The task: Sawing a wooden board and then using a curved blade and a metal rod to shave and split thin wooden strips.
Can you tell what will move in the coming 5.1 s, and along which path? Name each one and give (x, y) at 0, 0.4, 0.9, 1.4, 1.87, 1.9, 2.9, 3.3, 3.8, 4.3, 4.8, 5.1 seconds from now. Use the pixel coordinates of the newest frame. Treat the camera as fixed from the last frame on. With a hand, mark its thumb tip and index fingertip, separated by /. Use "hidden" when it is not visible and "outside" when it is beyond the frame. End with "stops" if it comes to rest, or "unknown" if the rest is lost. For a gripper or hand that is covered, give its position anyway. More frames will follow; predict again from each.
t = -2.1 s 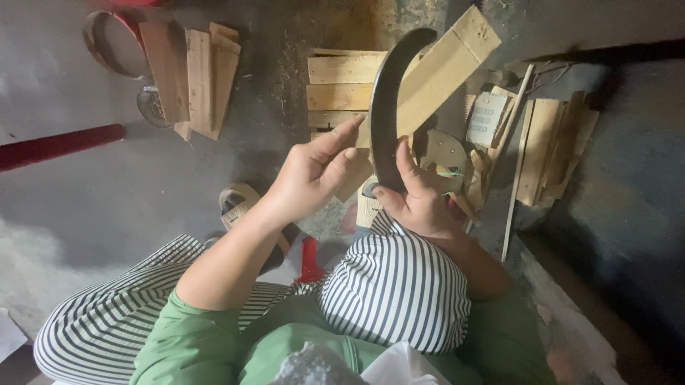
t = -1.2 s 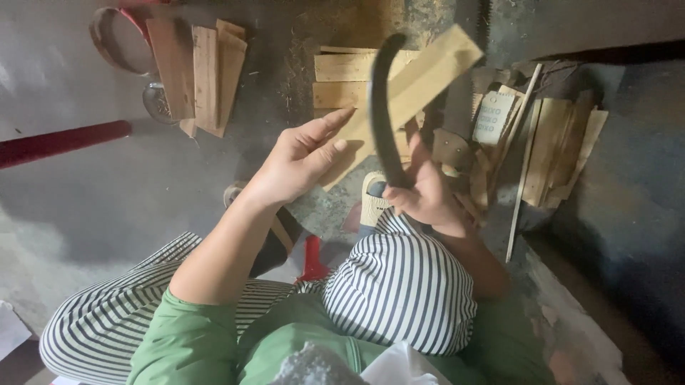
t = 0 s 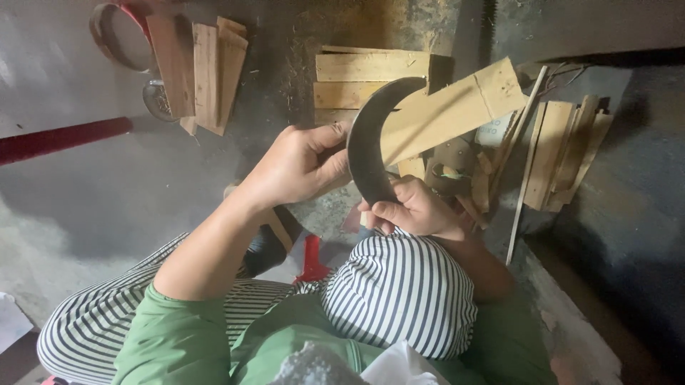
flat pale wooden board: (430, 120) (427, 129) (359, 155) (406, 137) (426, 128) (419, 132) (365, 162) (420, 140) (406, 147) (366, 165) (340, 178) (412, 145)
curved dark sickle blade: (364, 152) (365, 154) (391, 148) (389, 153) (378, 154) (381, 153) (394, 150) (388, 153) (388, 150) (392, 152) (409, 150) (405, 152)
left hand: (358, 155)/(361, 145) (356, 161)/(362, 146) (308, 177)/(317, 149) (334, 166)/(342, 136) (352, 164)/(363, 133) (344, 167)/(354, 137) (319, 182)/(327, 155) (354, 168)/(364, 140) (341, 175)/(351, 147) (312, 187)/(322, 159) (291, 200)/(303, 170) (339, 180)/(346, 150)
right hand: (372, 207)/(365, 220) (370, 211)/(377, 232) (382, 206)/(388, 230) (383, 205)/(388, 228) (375, 207)/(384, 228) (378, 207)/(385, 228) (385, 209)/(389, 231) (380, 208)/(387, 229) (381, 207)/(386, 226) (380, 208)/(388, 231) (388, 206)/(396, 233) (386, 209)/(392, 233)

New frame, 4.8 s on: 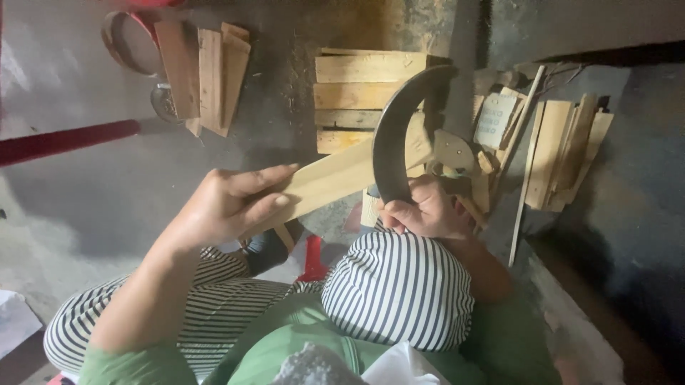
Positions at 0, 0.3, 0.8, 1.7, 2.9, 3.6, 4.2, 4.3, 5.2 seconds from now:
flat pale wooden board: (334, 178) (404, 143) (310, 97) (333, 77) (359, 91) (369, 93) (368, 86) (361, 85) (350, 85)
curved dark sickle blade: (390, 145) (387, 148) (376, 94) (365, 67) (380, 76) stops
left hand: (286, 200)/(297, 171) (332, 179)/(339, 149) (284, 139)/(287, 114) (309, 120)/(321, 102) (337, 125)/(341, 106) (344, 130)/(350, 109) (339, 130)/(350, 112) (334, 127)/(345, 109) (327, 123)/(334, 104)
right hand: (383, 205)/(392, 232) (381, 207)/(388, 231) (403, 138)/(408, 164) (375, 110)/(404, 72) (388, 106)/(402, 79) (396, 107)/(397, 88) (386, 111)/(398, 80) (384, 112)/(398, 80) (478, 115)/(488, 105)

